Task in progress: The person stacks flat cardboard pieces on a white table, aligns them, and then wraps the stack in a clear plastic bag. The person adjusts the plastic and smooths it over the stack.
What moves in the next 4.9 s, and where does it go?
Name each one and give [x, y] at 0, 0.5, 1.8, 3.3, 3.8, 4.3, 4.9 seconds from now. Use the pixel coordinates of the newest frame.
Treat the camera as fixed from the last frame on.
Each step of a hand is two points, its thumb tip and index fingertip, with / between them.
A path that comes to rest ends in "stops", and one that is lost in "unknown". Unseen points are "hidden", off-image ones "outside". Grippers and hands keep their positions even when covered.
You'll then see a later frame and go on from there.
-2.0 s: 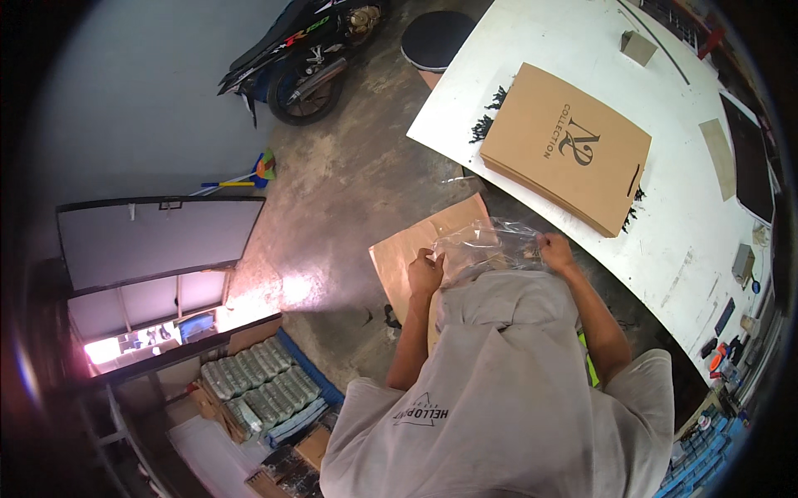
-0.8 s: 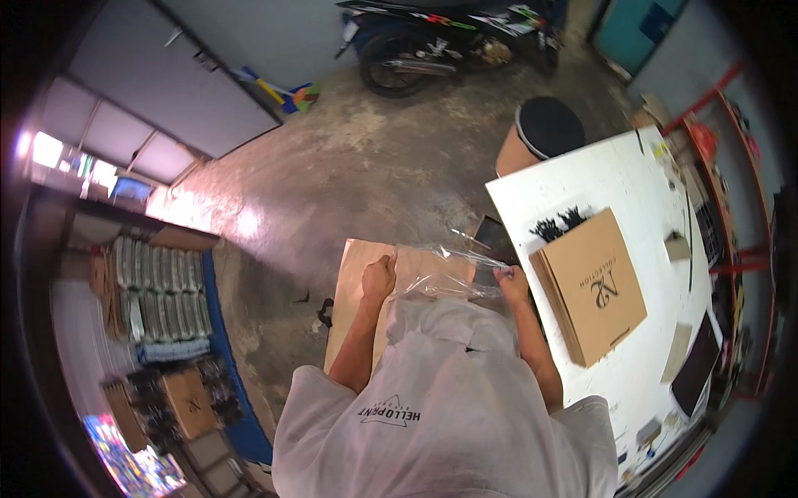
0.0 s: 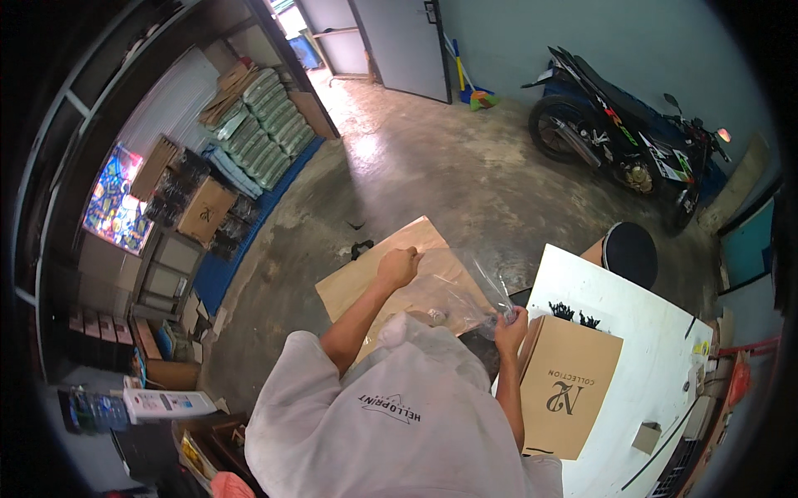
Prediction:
clear plastic bag: [456, 296] [461, 305] [467, 240] [457, 221] [489, 181] [627, 205] [681, 387]
left hand: [421, 254]/[413, 257] [408, 263]/[401, 264] [420, 203]/[417, 201] [410, 178]/[405, 181] [477, 107]/[469, 111] [680, 108]/[672, 111] [745, 327]/[747, 309]
right hand: [505, 313]/[516, 309] [532, 319]/[535, 313] [523, 271]/[522, 274] [510, 228]/[510, 241] [560, 209]/[560, 219] [686, 350]/[667, 349] [697, 478]/[686, 482]

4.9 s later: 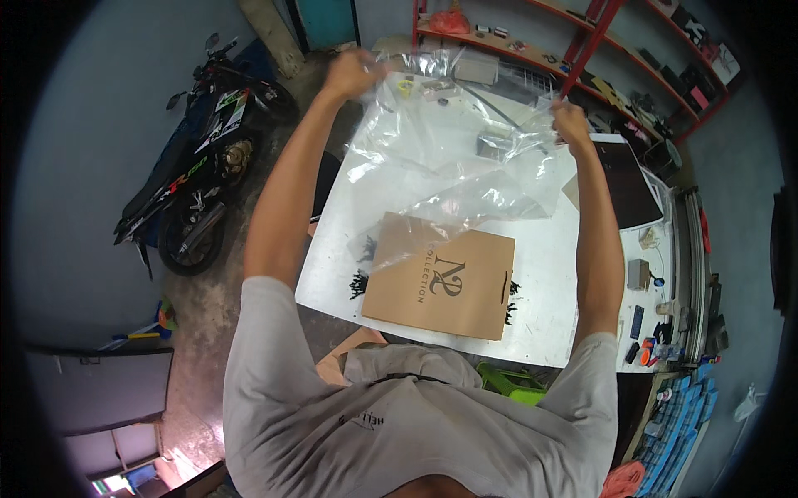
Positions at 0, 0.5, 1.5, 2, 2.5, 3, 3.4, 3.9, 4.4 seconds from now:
clear plastic bag: [449, 156] [504, 139] [462, 205] [463, 211] [461, 217] [464, 216] [464, 214] [469, 214] [464, 220]
stack of brown paper bags: [440, 275] [440, 275] [450, 267] [451, 272] [450, 274] [452, 270] [453, 264] [453, 262] [450, 274]
left hand: [392, 63]/[373, 57] [390, 129]/[386, 122] [386, 232]/[388, 242] [390, 230]/[391, 240] [381, 240]/[387, 242] [393, 241]/[386, 240] stops
right hand: [564, 101]/[564, 113] [559, 185]/[563, 184] [517, 258]/[513, 263] [515, 261]/[511, 260] [516, 265]/[513, 263] [521, 269]/[519, 269] [525, 265]/[525, 260] [523, 259]/[519, 259] [515, 267]/[514, 261]

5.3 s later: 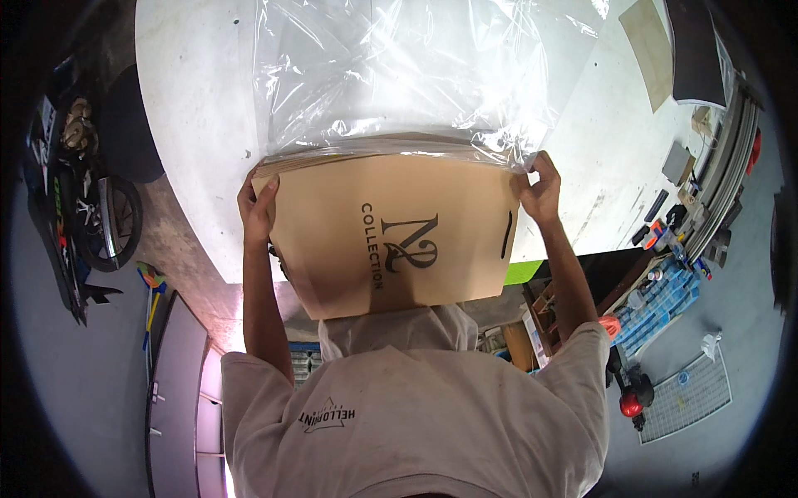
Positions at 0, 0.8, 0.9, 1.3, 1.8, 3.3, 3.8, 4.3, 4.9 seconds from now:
clear plastic bag: [405, 72] [398, 66] [407, 65] [402, 61] [405, 59] [401, 48] [399, 34] [409, 34] [385, 39]
left hand: [273, 179]/[268, 160] [300, 172]/[276, 146] [351, 170]/[340, 142] [398, 158]/[389, 147] [311, 150]/[302, 132] [260, 148]/[261, 147] [260, 136]/[262, 126] [279, 135]/[270, 128] [255, 153]/[269, 148]
right hand: [518, 172]/[521, 166] [497, 164]/[502, 161] [495, 165]/[501, 163] [491, 169]/[499, 164] [490, 160]/[496, 161] [486, 159]/[489, 150] [489, 151]/[492, 146] [515, 139]/[520, 132] [509, 111]/[511, 112]

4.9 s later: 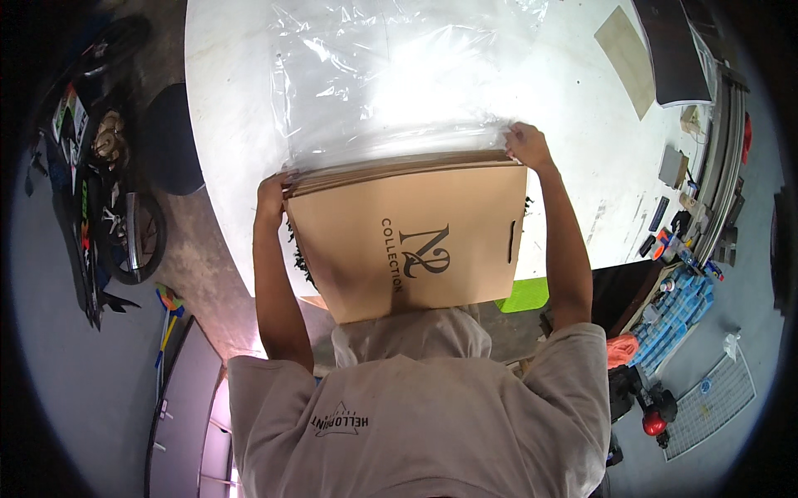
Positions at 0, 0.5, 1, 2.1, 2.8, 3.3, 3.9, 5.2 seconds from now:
clear plastic bag: [397, 77] [395, 77] [404, 84] [404, 71] [406, 81] stops
left hand: [286, 175]/[298, 172] [286, 182]/[297, 183] [293, 190]/[301, 183] [290, 191]/[304, 187] [320, 210]/[307, 188] stops
right hand: [506, 134]/[509, 135] [509, 144]/[503, 147] [513, 158]/[509, 157] [517, 161]/[516, 160] [520, 166]/[521, 159] [520, 170]/[522, 164] [522, 191]/[519, 164] [509, 180]/[513, 163]

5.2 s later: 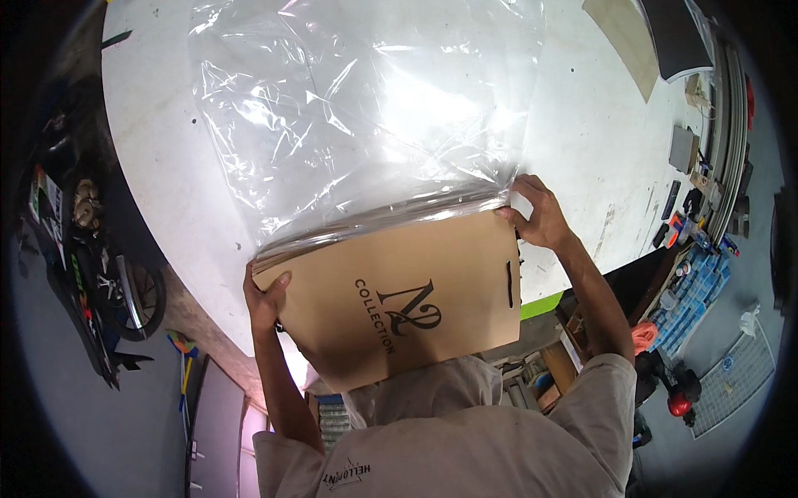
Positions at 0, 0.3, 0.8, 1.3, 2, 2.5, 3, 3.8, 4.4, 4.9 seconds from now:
clear plastic bag: [364, 110] [351, 120] [318, 120] [290, 136] [297, 132] [313, 143] [333, 152] [347, 151] [343, 157] [360, 144]
stack of brown paper bags: [397, 296] [395, 298] [398, 313] [379, 313] [379, 312] [403, 309] [422, 309] [419, 326] [413, 317] [412, 307]
left hand: [286, 274]/[269, 255] [290, 279]/[273, 258] [305, 296]/[280, 280] [309, 284]/[281, 257] [310, 287]/[284, 254] [299, 287]/[289, 264] [292, 308]/[269, 281] [275, 317]/[262, 293] [265, 326]/[256, 295] [269, 306]/[258, 284]
right hand: [502, 211]/[506, 189] [504, 210]/[500, 184] [379, 270]/[372, 250] [275, 271]/[271, 269] [336, 279]/[320, 264] [425, 238]/[407, 227] [499, 168]/[500, 162] [511, 199]/[483, 187] [503, 192]/[487, 182] [506, 195]/[502, 186]

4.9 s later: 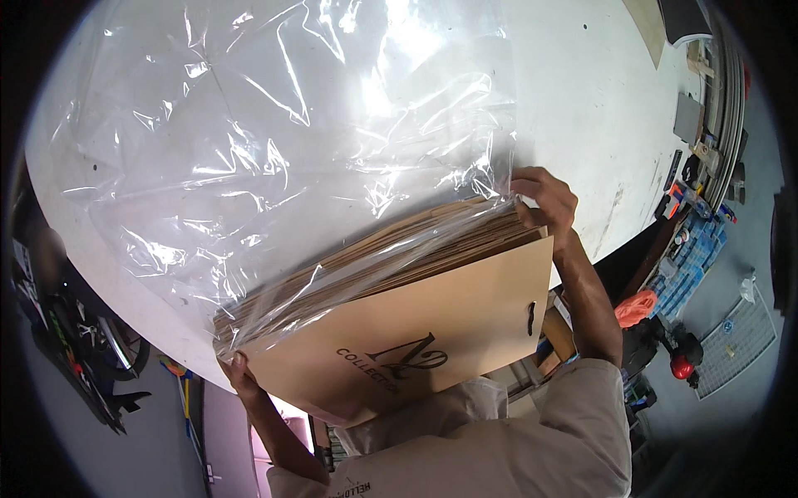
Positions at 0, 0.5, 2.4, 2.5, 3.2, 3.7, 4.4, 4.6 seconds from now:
clear plastic bag: [305, 143] [312, 134] [315, 132] [314, 134] [311, 126] [312, 112] [324, 135] [334, 121]
stack of brown paper bags: [401, 334] [395, 328] [392, 320] [394, 321] stops
left hand: [238, 356]/[223, 327] [249, 354]/[229, 330] [482, 290]/[381, 270] [495, 280]/[392, 263] [490, 252]/[387, 249] [491, 246]/[385, 247] [489, 249]/[395, 249] [487, 249]/[396, 246]
right hand: [511, 193]/[507, 183] [506, 210]/[503, 199] [511, 251]/[506, 210] [511, 251]/[508, 210] [472, 203]/[464, 206] [460, 195]/[454, 192] [484, 208]/[484, 202] [491, 222]/[494, 210]

